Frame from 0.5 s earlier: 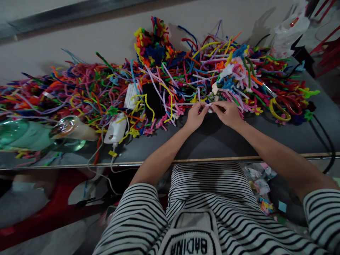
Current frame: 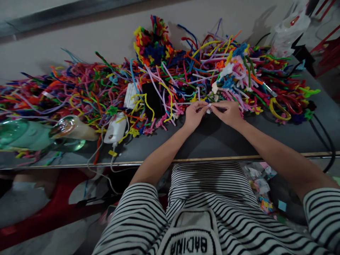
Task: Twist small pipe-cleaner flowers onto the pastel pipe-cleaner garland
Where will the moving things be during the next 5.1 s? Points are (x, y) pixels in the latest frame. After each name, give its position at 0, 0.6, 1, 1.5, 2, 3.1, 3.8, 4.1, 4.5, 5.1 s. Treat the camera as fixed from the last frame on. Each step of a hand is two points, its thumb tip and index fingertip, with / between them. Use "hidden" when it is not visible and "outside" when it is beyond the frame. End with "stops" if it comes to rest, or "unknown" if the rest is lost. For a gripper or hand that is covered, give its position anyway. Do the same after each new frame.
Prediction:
pale flower with lilac pipe-cleaner stem: (209, 109) (212, 107) (211, 105) (209, 106) (211, 112) (208, 109) (208, 111) (210, 113) (210, 110) (240, 71)
left hand: (208, 106)/(207, 103) (209, 106)/(208, 103) (210, 106)/(211, 104) (208, 104)/(209, 106) (211, 108)/(211, 110) (206, 112)/(205, 113) (205, 109)/(204, 110) (207, 112)/(205, 113) (197, 109)/(204, 108) (199, 105)/(197, 96)
right hand: (212, 107)/(208, 106) (213, 104)/(210, 103) (211, 104)/(209, 103) (210, 103)/(209, 105) (211, 111)/(213, 113) (212, 111)/(209, 111) (211, 113)/(209, 114) (216, 111)/(213, 112) (213, 112)/(214, 113) (240, 81)/(235, 82)

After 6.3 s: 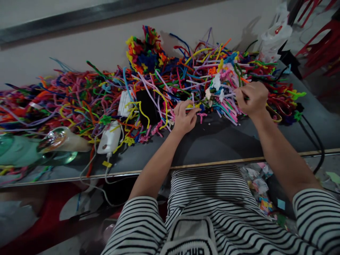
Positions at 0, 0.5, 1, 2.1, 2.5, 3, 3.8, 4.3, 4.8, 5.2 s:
left hand: (194, 113)/(198, 109) (194, 114)/(199, 110) (194, 113)/(198, 109) (182, 102)/(184, 97) (192, 110)/(195, 108) (191, 108)/(194, 107) (207, 115)/(205, 112) (204, 114)/(204, 117) (203, 112)/(201, 118) (199, 109)/(197, 116)
right hand: (236, 90)/(234, 91) (228, 102)/(230, 103) (236, 86)/(237, 86) (202, 117)/(201, 118) (203, 120)/(201, 119) (208, 110)/(205, 107) (213, 104)/(210, 103) (220, 100)/(213, 96) (218, 104)/(213, 97) (217, 107)/(213, 104)

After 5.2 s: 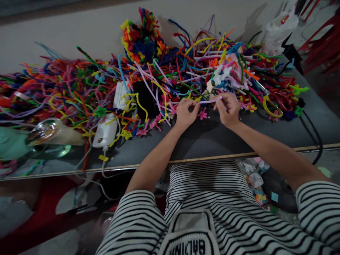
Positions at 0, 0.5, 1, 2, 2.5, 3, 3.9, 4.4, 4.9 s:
small pink pipe-cleaner flower: (203, 115) (203, 115) (203, 115) (203, 114) (206, 114) (208, 113) (198, 103) (205, 108) (207, 110)
lilac pipe-cleaner stem: (209, 101) (210, 101) (206, 106) (205, 110) (207, 108) (209, 105) (196, 96) (204, 103) (205, 104)
left hand: (200, 102)/(197, 110) (203, 107)/(200, 113) (209, 108)/(207, 114) (200, 112)/(205, 109) (203, 110)/(205, 108) (208, 113)/(206, 114) (196, 97)/(196, 102) (205, 104)/(204, 105) (206, 106)/(205, 107)
right hand: (220, 100)/(215, 97) (217, 100)/(211, 86) (208, 111)/(203, 105) (207, 112)/(206, 113) (208, 110)/(207, 110) (211, 105)/(210, 107) (211, 100)/(209, 105) (206, 106)/(206, 106) (207, 106)/(206, 106)

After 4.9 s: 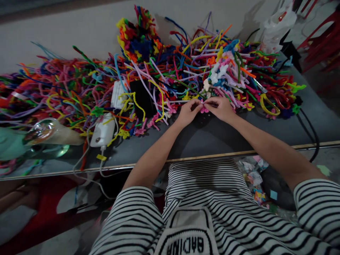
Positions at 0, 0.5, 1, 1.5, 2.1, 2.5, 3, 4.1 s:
right hand: (204, 105)/(203, 105) (204, 107)/(203, 106) (202, 106)/(203, 106) (203, 107)/(204, 108) (204, 108)/(203, 107) (203, 108)/(204, 108) (204, 112)/(203, 112) (203, 104)/(203, 105)

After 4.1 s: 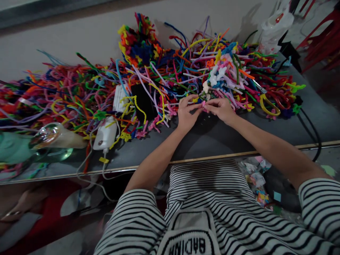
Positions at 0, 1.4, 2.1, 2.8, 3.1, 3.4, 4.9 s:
small pink pipe-cleaner flower: (205, 106) (203, 112) (201, 115) (205, 110) (203, 110) (201, 111) (198, 113)
lilac pipe-cleaner stem: (205, 103) (206, 109) (202, 109) (207, 108) (205, 108) (202, 108) (200, 110)
left hand: (204, 107)/(203, 106) (204, 113)/(201, 113) (202, 107)/(200, 111) (204, 110)/(202, 111) (202, 111)/(201, 111) (200, 106)/(198, 108) (198, 108)/(197, 113)
right hand: (203, 106)/(203, 107) (205, 107)/(207, 109) (205, 113)/(203, 113) (208, 108)/(207, 107) (206, 109)/(205, 109) (203, 111)/(203, 112) (204, 113)/(201, 114)

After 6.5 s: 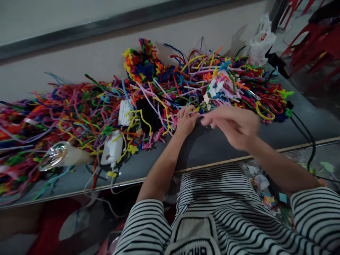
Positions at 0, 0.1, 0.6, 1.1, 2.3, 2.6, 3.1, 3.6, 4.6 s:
lilac pipe-cleaner stem: hidden hidden (201, 117) (201, 116) (199, 115) (199, 115) (201, 113) (200, 113) (216, 96)
left hand: (197, 115)/(197, 114) (196, 115)/(197, 113) (199, 116)/(199, 116) (199, 117)/(198, 115) (196, 114)/(195, 112) (196, 115)/(197, 115) (199, 115)/(198, 115) (195, 113)/(196, 111) (192, 111)/(186, 102)

